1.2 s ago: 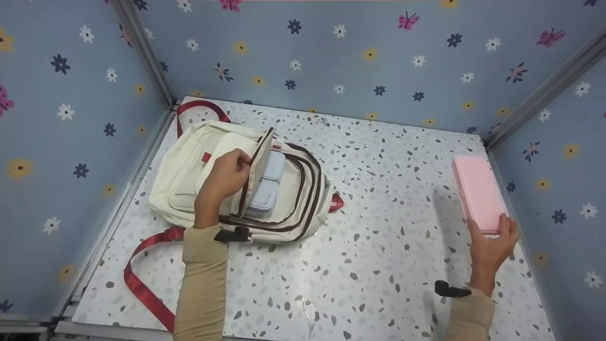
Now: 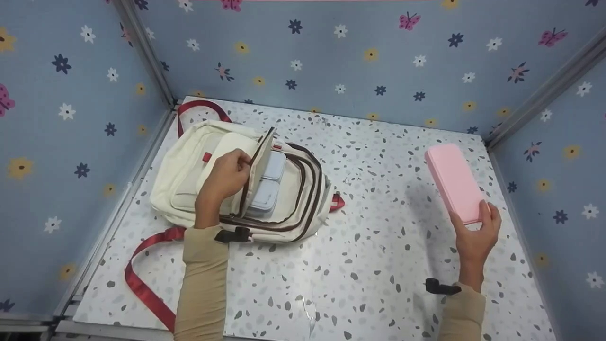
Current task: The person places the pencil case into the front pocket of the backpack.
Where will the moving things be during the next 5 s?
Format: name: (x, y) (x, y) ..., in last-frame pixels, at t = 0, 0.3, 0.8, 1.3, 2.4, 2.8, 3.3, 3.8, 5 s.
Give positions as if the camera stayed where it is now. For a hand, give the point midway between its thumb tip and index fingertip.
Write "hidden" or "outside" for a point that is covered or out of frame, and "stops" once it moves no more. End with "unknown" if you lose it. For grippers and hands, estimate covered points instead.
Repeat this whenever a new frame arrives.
pink pencil case: (456, 184) (450, 183) (443, 182) (437, 181) (407, 174) (396, 173) (383, 173) (369, 175) (324, 186)
right hand: (460, 202) (456, 201) (449, 201) (443, 199) (416, 191) (406, 191) (395, 189) (382, 190) (338, 196)

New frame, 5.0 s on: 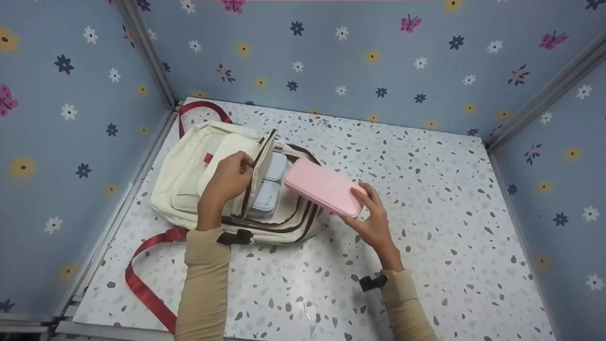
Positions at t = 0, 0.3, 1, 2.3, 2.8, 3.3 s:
pink pencil case: (325, 188) (317, 189) (301, 188) hidden (286, 179) hidden
right hand: (339, 198) (332, 199) (316, 196) unknown

